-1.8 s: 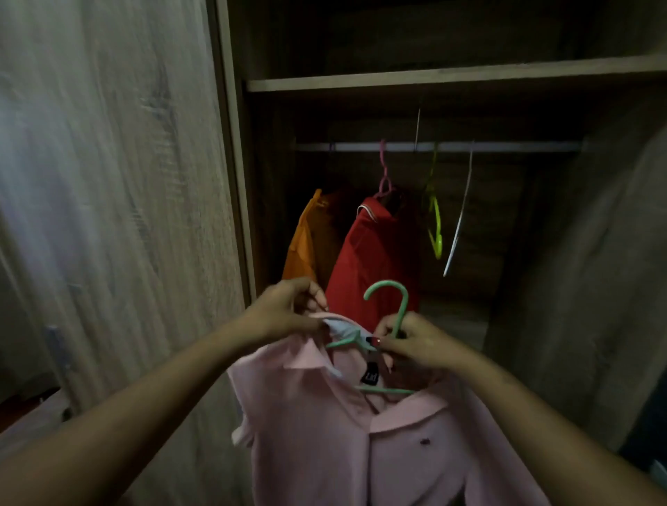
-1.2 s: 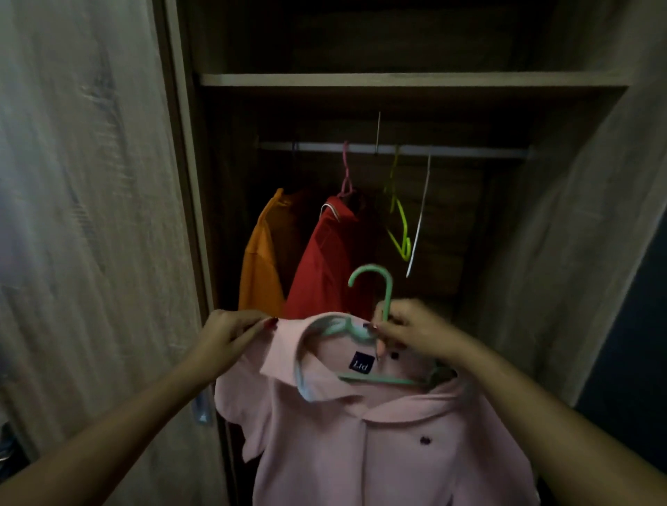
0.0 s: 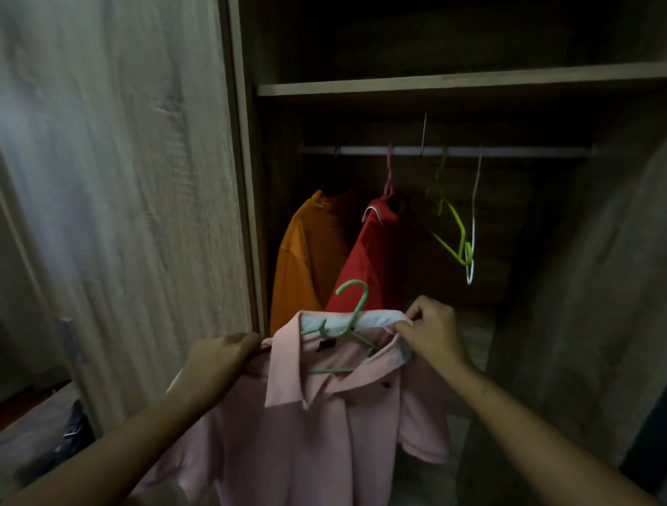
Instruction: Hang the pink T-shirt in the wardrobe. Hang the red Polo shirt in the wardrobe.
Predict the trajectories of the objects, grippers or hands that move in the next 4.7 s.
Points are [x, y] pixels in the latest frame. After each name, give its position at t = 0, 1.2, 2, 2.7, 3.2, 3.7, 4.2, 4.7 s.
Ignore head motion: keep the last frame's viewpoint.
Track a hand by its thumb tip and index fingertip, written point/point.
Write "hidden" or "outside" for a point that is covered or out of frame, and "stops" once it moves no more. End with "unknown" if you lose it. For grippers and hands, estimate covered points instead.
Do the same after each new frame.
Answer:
pink polo shirt: [313, 428] [490, 409] [341, 292] [364, 292] [398, 293] stops
mint green plastic hanger: [349, 329] [497, 271] [373, 148] [369, 169] hidden hidden hidden hidden
red polo shirt with white trim: [373, 261] [378, 242] [314, 264] [314, 285] [364, 252] stops
left hand: [255, 351]/[254, 349] [337, 246]/[349, 230] [292, 271]/[309, 245] [300, 280]/[313, 252] [97, 353]/[105, 329] outside outside outside
right hand: [395, 327]/[409, 326] [545, 313]/[529, 311] [361, 186]/[357, 191] [351, 228]/[361, 208] [144, 293]/[125, 277] outside outside outside

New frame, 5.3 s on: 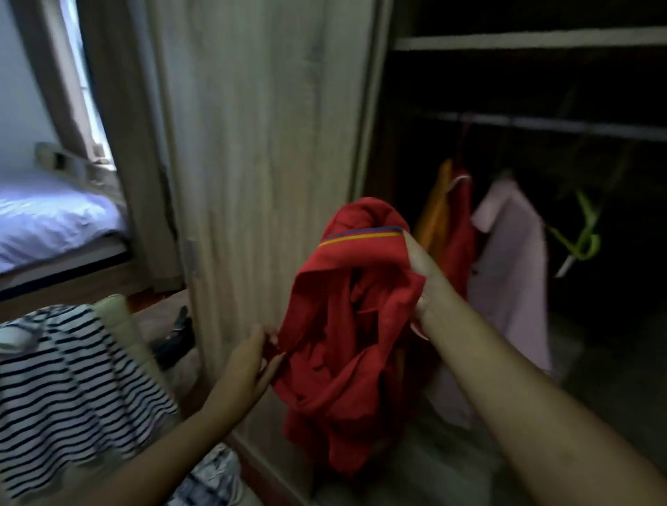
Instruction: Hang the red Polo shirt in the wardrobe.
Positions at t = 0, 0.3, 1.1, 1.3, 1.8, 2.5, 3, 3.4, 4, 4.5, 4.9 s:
pink polo shirt: [511, 282] [511, 282] [511, 282] [511, 282] [511, 282] [511, 282] [511, 282] [511, 282] [511, 282] [511, 282] [475, 280]
red polo shirt with yellow trim: [349, 334] [480, 360] [452, 295] [454, 285] [467, 282] [518, 347] [527, 397] [482, 401] [490, 425] [616, 445] outside
lime green plastic hanger: [582, 224] [582, 224] [582, 224] [582, 224] [577, 168] [653, 198] outside [536, 342] [526, 297] outside outside
left hand: [288, 356]/[294, 341] [361, 292]/[360, 276] [441, 218]/[462, 207] [435, 215]/[457, 205] [447, 215]/[466, 202] [499, 251]/[528, 244] [508, 274]/[531, 269] [434, 247]/[464, 245] [444, 274]/[456, 269] [503, 241]/[490, 258] [472, 254]/[457, 268]
right hand: [385, 237]/[367, 258] [538, 269]/[535, 267] [599, 215]/[594, 200] [595, 216]/[609, 192] [571, 227]/[573, 227] [632, 241]/[609, 245] [637, 277]/[623, 267] [548, 368]/[544, 378] [545, 295]/[545, 307] outside outside/[658, 199]

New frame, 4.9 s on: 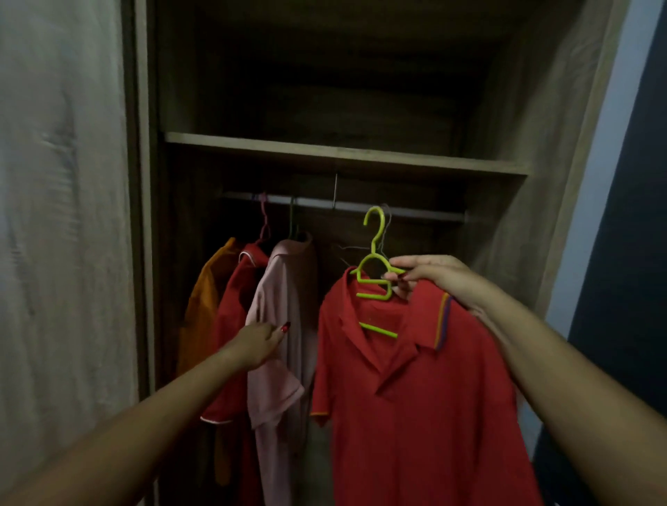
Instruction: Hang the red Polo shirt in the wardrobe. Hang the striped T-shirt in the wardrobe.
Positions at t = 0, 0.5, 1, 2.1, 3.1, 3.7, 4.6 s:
pink polo shirt: [283, 355] [279, 331] [285, 287] stops
red polo shirt with yellow trim: [417, 407] [354, 338] [346, 346] hidden hidden hidden [329, 340]
lime green plastic hanger: [374, 276] [364, 234] [364, 237] hidden hidden hidden [346, 243]
left hand: [283, 326]/[275, 343] [312, 261]/[316, 258] [308, 275]/[316, 272] unknown
right hand: [401, 281]/[387, 265] [358, 252]/[355, 243] [354, 278]/[358, 263] outside outside [52, 457]/[34, 469] outside

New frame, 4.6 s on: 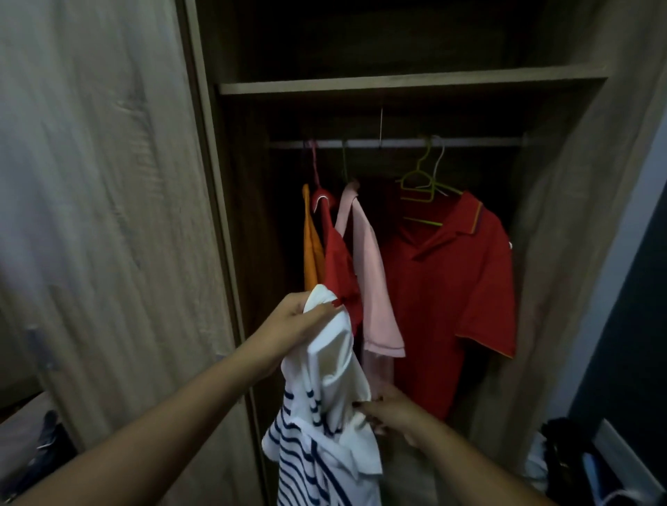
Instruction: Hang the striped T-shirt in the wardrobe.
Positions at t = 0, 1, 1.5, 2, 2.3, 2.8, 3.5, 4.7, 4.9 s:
white shirt with navy stripes: [323, 417] [354, 357] [356, 327] [349, 322] [357, 330] [366, 343] [360, 380] [413, 398] [444, 401]
white wire hanger: [436, 175] [436, 175] [436, 175] [434, 193] [438, 205] [431, 278] [392, 240] [445, 283] [484, 275]
left hand: [339, 300]/[340, 323] [287, 307]/[314, 281] [344, 259]/[359, 237] [338, 266]/[351, 247] [336, 273]/[347, 253] [345, 273]/[354, 253] [347, 295]/[364, 276] [377, 263]/[395, 253] [383, 264]/[389, 260]
right hand: [352, 408]/[359, 411] [420, 249]/[432, 262] [484, 214]/[483, 206] [425, 214]/[424, 209] [446, 231]/[432, 229] [443, 283]/[438, 288] [412, 270]/[404, 272] [444, 242]/[437, 252] [478, 229]/[473, 244]

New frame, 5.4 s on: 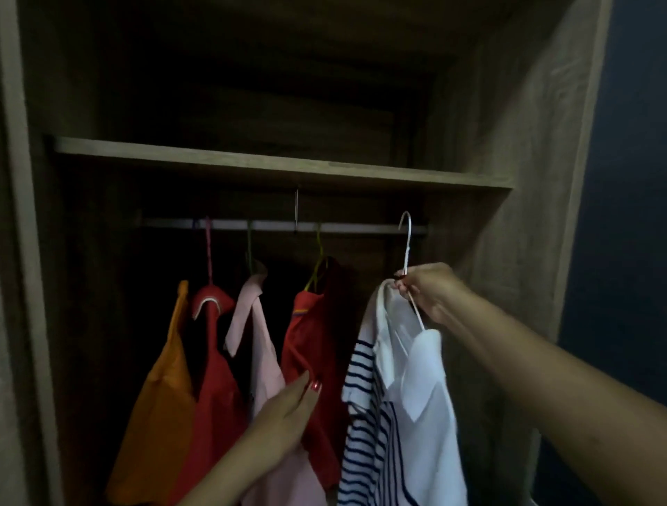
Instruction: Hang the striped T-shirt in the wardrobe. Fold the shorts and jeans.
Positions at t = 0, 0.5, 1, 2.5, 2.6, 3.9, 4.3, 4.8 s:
white shirt with navy stripes: [401, 428] [383, 381] [390, 378] hidden hidden hidden hidden hidden
white wire hanger: [407, 292] [381, 268] [377, 268] hidden hidden hidden hidden hidden
left hand: [318, 383]/[313, 362] [326, 353]/[329, 329] [345, 361]/[355, 333] unknown
right hand: [409, 287]/[399, 281] [375, 268]/[374, 268] [380, 308]/[379, 290] unknown

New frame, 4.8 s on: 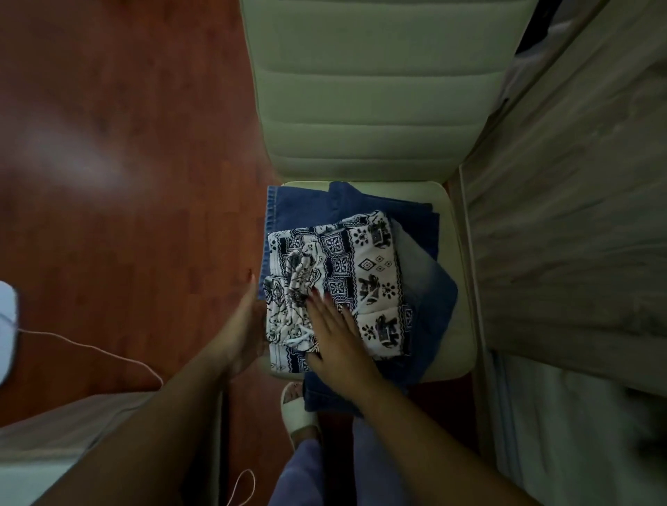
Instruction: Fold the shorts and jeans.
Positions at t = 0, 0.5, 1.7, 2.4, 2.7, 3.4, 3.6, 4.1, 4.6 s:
elephant print shorts: [336, 290] [330, 295] [261, 296] [368, 270] [353, 283] [294, 261] stops
blue jeans: [417, 297] [417, 297] [368, 300] hidden hidden [377, 287] [376, 284] [396, 271] [354, 281]
left hand: [256, 273]/[289, 284] [298, 287]/[282, 287] [209, 292]/[230, 282] [350, 263]/[361, 266] [307, 286]/[290, 277] [279, 282]/[301, 292] [297, 293]/[304, 292] [293, 254]/[304, 245] [279, 289]/[283, 270]
right hand: [304, 347]/[308, 293] [361, 327]/[352, 308] [406, 283]/[404, 278] unknown

